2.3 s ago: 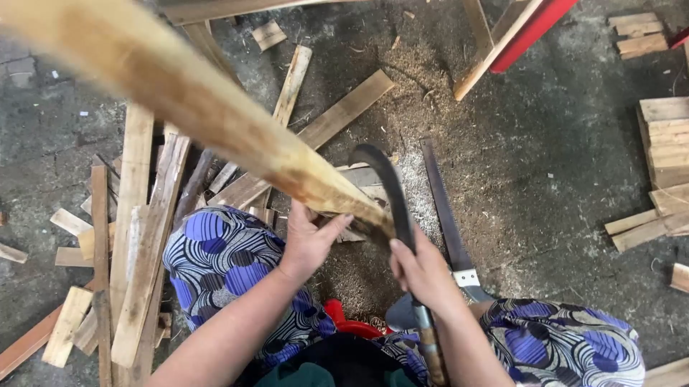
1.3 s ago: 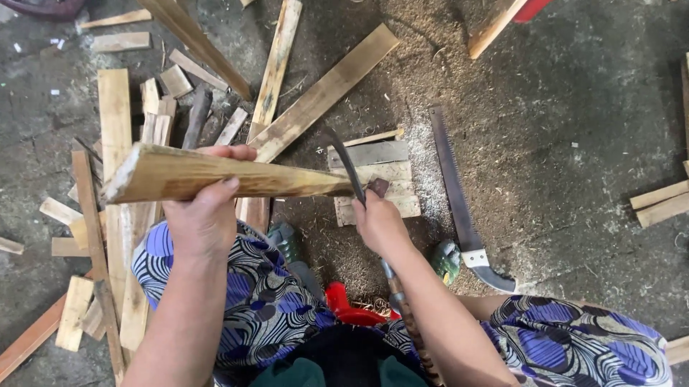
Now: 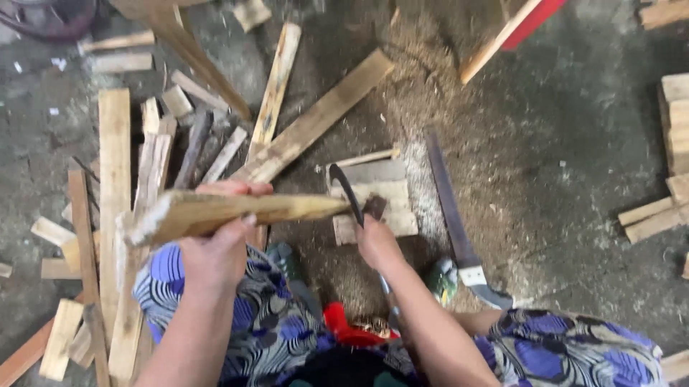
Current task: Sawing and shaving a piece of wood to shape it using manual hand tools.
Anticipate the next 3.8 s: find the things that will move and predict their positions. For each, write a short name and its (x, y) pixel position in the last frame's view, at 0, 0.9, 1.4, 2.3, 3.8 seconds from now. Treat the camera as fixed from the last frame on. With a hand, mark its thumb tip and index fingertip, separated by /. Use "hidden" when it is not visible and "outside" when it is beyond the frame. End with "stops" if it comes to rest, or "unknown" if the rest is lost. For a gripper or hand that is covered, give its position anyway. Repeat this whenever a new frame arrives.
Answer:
long yellowish wooden slat with a dark knot: (248, 210) (256, 208) (248, 212) (217, 216) (216, 219)
curved billhook with wooden handle: (371, 249) (366, 253) (366, 243) (385, 249) (427, 255)
left hand: (260, 217)/(241, 191) (258, 205)/(233, 179) (247, 208)/(223, 186) (145, 223)/(142, 205) (118, 233)/(122, 210)
right hand: (352, 234)/(354, 239) (345, 236)/(349, 238) (348, 233)/(348, 237) (369, 229)/(374, 230) (402, 209)/(412, 186)

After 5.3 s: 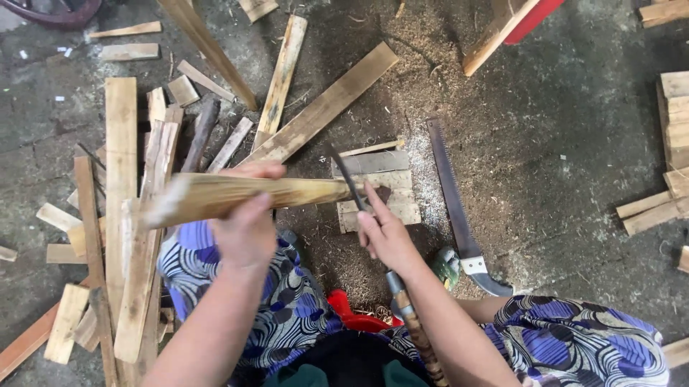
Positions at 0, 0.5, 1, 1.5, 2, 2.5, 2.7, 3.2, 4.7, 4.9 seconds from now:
long yellowish wooden slat with a dark knot: (258, 193) (270, 197) (267, 202) (269, 209) (267, 208) (265, 206) (270, 205) (262, 204) stops
curved billhook with wooden handle: (382, 253) (361, 256) (363, 248) (365, 250) (360, 251) (350, 260) (379, 250) (377, 245) (364, 251) (370, 249)
left hand: (274, 194)/(259, 175) (221, 203)/(212, 197) (218, 209)/(207, 207) (221, 218)/(211, 216) (210, 215)/(205, 217) (213, 216)/(208, 208) (211, 213)/(211, 203) (205, 221)/(201, 188) (187, 202)/(189, 186) (189, 199)/(191, 183)
right hand: (360, 211)/(366, 184) (342, 247)/(333, 244) (338, 233)/(343, 233) (340, 240)/(343, 241) (335, 239)/(343, 243) (327, 245)/(337, 245) (354, 238)/(361, 236) (357, 230)/(361, 232) (351, 243)/(354, 244) (357, 243)/(358, 245)

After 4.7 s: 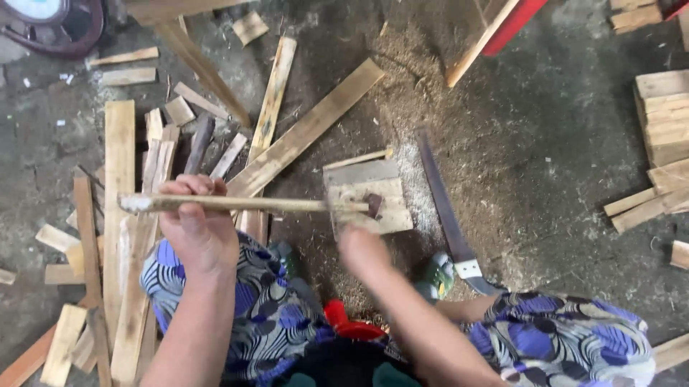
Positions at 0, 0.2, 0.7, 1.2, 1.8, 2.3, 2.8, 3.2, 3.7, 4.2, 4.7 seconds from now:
long yellowish wooden slat with a dark knot: (253, 204) (254, 203) (246, 205) (215, 204) (212, 203) (242, 194) (273, 213) (259, 222) (261, 221) (258, 221) (254, 157)
curved billhook with wooden handle: (357, 256) (363, 254) (366, 253) (374, 256) (405, 253) (387, 254) (343, 262) (372, 250) (366, 246) (369, 245) (391, 247)
left hand: (181, 206)/(184, 194) (183, 203)/(186, 191) (222, 184)/(183, 192) (170, 174)/(143, 195) (100, 192)/(70, 196) (216, 159)/(180, 174) (287, 215)/(258, 191) (269, 230)/(260, 201) (267, 233)/(257, 206) (264, 224)/(251, 194) (299, 151)/(286, 134)
right hand: (344, 248)/(347, 249) (350, 248)/(351, 250) (354, 247)/(354, 250) (358, 220)/(357, 213) (398, 234)/(391, 236) (362, 229)/(368, 240) (324, 244)/(322, 242) (357, 231)/(360, 235) (349, 232)/(352, 235) (351, 228)/(354, 233) (379, 234)/(386, 237)

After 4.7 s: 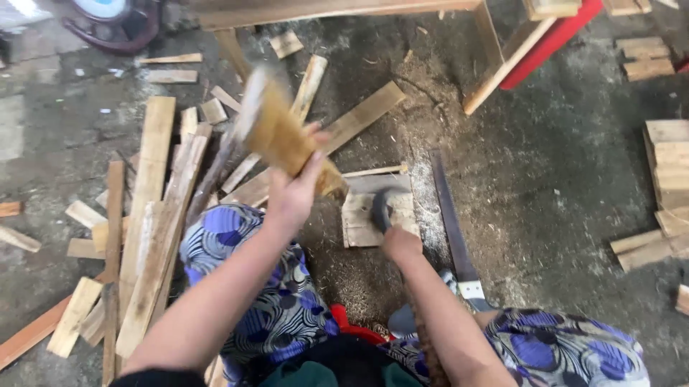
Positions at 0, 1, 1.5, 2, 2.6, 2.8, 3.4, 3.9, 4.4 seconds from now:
long yellowish wooden slat with a dark knot: (291, 145) (321, 55) (304, 55) (328, 68) (376, 105) (392, 119) (308, 95) (315, 119) (290, 143)
curved billhook with wooden handle: (398, 253) (334, 291) (334, 291) (334, 291) (334, 291) (334, 291) (393, 256) (405, 247) (388, 241)
left hand: (331, 143)/(320, 129) (329, 79)/(320, 80) (317, 71)/(313, 72) (339, 90)/(336, 86) (373, 127)/(371, 105) (383, 143)/(371, 134) (330, 84)/(329, 86) (303, 79)/(302, 59) (260, 116)/(250, 91)
right hand: (388, 239)/(394, 243) (221, 291)/(226, 288) (250, 344)/(258, 328) outside (150, 362)/(106, 326) outside/(100, 359) (386, 257)/(391, 235) (386, 214)/(383, 213) (367, 216)/(370, 221)

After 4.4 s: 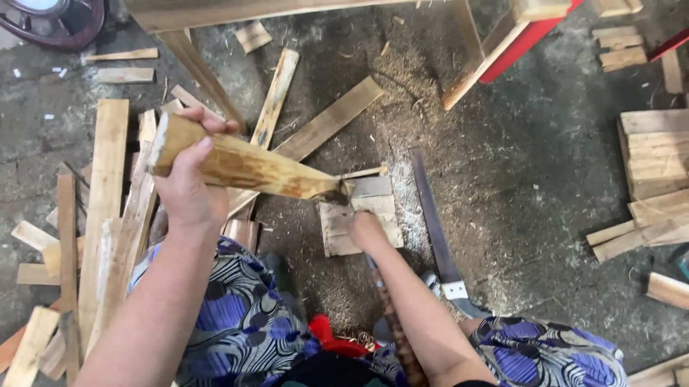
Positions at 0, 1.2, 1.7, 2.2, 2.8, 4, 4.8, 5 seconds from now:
long yellowish wooden slat with a dark knot: (250, 169) (263, 181) (258, 185) (263, 200) (264, 196) (261, 183) stops
curved billhook with wooden handle: (368, 256) (363, 250) (360, 254) (344, 274) (368, 267) (363, 257) (369, 249) (360, 246)
left hand: (211, 141)/(197, 111) (254, 180)/(245, 145) (195, 179)/(220, 167) (179, 158)/(198, 174) (174, 156)/(191, 172) (194, 176)/(207, 134) (184, 174)/(196, 133) (187, 182)/(201, 141)
right hand: (345, 229)/(349, 232) (342, 221)/(338, 223) (338, 224)/(334, 226) (313, 233)/(319, 239) (347, 235)/(350, 239) (340, 225)/(342, 231) (352, 184)/(349, 208) (343, 183)/(332, 188)

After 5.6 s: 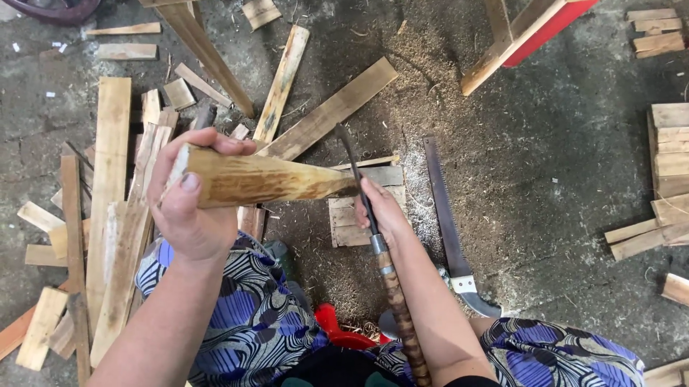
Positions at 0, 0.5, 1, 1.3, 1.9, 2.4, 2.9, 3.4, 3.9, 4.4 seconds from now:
long yellowish wooden slat with a dark knot: (269, 180) (268, 181) (270, 182) (273, 183) (272, 188) (294, 176) (295, 156) (302, 142) (296, 142) (329, 205)
curved billhook with wooden handle: (377, 239) (370, 241) (374, 242) (379, 242) (373, 244) (404, 254) (380, 259) (366, 250) (377, 237) (396, 279)
left hand: (198, 178)/(210, 130) (199, 181)/(211, 134) (208, 181)/(219, 135) (212, 184)/(223, 137) (218, 189)/(226, 141) (316, 177)/(298, 128) (316, 122)/(281, 100) (324, 114)/(281, 77) (316, 116)/(284, 74) (324, 192)/(315, 168)
right hand: (362, 175)/(351, 177) (357, 177)/(347, 183) (358, 181)/(349, 175) (365, 175)/(358, 183) (361, 180)/(355, 189) (403, 188)/(357, 171) (373, 199)/(361, 216) (347, 193)/(336, 195) (361, 175)/(352, 175) (390, 227)/(363, 141)

